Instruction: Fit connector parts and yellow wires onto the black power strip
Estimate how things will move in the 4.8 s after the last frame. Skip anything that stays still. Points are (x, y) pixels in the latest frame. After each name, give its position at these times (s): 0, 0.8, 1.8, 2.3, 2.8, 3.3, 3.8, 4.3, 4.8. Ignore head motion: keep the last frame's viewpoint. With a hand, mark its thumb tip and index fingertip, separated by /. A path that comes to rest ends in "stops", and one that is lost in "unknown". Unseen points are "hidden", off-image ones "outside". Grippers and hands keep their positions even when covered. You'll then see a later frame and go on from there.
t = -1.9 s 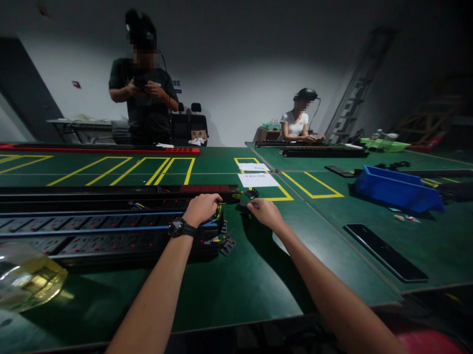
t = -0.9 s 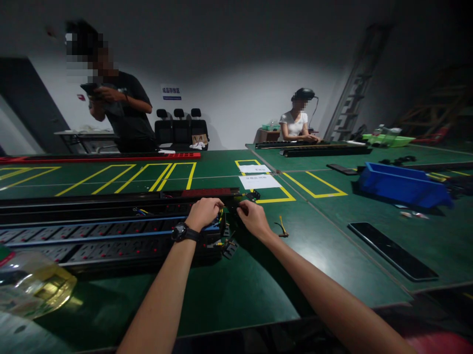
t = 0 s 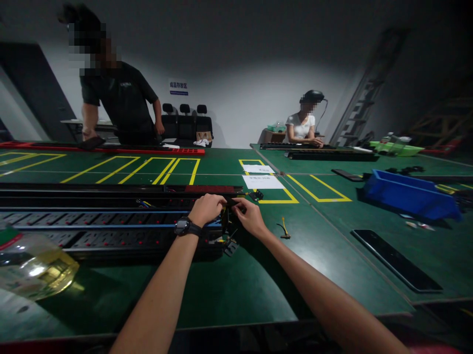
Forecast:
short yellow wire: (285, 228) (285, 228) (285, 228) (285, 228) (277, 226) (254, 214) (258, 218) (254, 215) (250, 211)
right hand: (234, 208)/(230, 201) (238, 221)/(226, 203) (243, 212)/(234, 199) (274, 207)/(279, 214) (269, 217)/(268, 219) (263, 211)/(258, 211) (262, 222)/(253, 220) (248, 225)/(246, 223) (248, 202)/(250, 204)

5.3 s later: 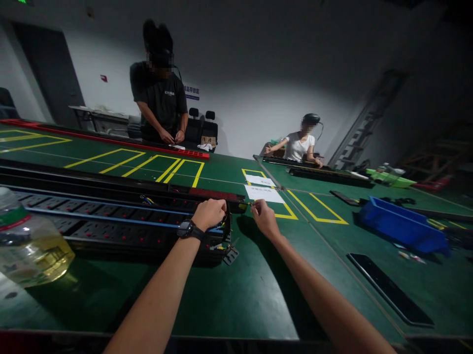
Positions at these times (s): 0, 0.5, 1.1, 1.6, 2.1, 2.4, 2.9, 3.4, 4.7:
right hand: (252, 207)/(252, 206) (253, 205)/(253, 204) (252, 206)/(251, 203) (258, 202)/(256, 202) (257, 208)/(257, 199) (257, 210)/(258, 209) (258, 210)/(262, 205) (261, 207)/(259, 202) (258, 205)/(257, 197)

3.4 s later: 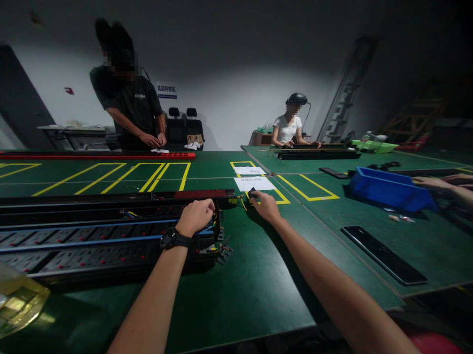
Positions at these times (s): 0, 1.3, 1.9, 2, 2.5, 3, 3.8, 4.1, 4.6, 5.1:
small black connector block: (253, 194) (245, 196) (243, 198) stops
right hand: (252, 199)/(250, 194) (249, 198)/(247, 190) (246, 202)/(240, 196) (246, 202)/(239, 196) (243, 201)/(240, 200) stops

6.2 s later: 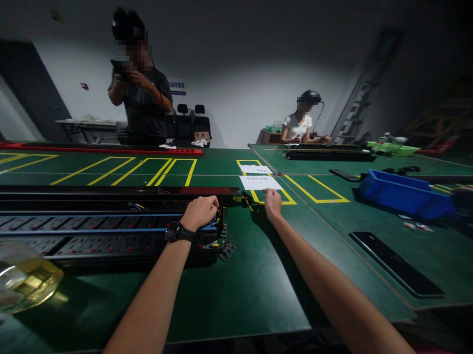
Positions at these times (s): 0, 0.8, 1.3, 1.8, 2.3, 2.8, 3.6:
grey plastic connector piece: (226, 252) (226, 252) (226, 252) (232, 244) hidden hidden (276, 223)
left hand: (212, 206)/(217, 208) (222, 213)/(227, 211) (209, 319)/(212, 298) outside/(258, 322) outside/(256, 321) (238, 353)/(249, 328) (187, 244)/(189, 240)

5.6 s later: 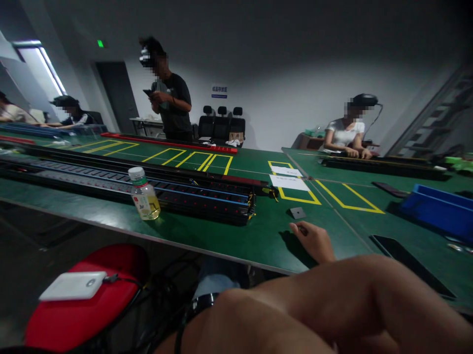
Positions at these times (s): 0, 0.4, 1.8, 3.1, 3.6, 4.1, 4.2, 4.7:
right hand: (291, 225)/(292, 230) (292, 225)/(294, 230) (291, 223)/(293, 230) (302, 219)/(302, 220) (276, 188)/(276, 195) (276, 193)/(277, 196) (275, 195)/(276, 197) (273, 197)/(274, 200)

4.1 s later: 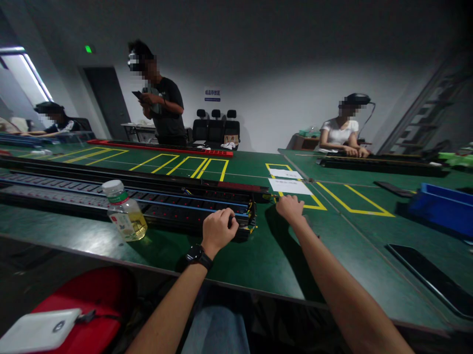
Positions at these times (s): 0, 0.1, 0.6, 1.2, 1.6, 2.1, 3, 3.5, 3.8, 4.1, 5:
short yellow wire: (274, 200) (273, 201) (273, 201) (252, 206) stops
right hand: (277, 200)/(278, 203) (276, 202)/(277, 203) (275, 204)/(275, 207) (258, 203)/(258, 207) (272, 205)/(267, 202) (289, 200)/(284, 196) (280, 198)/(278, 196) (269, 200)/(266, 201) (281, 202)/(290, 202) (282, 203)/(291, 207) (257, 194)/(255, 196)

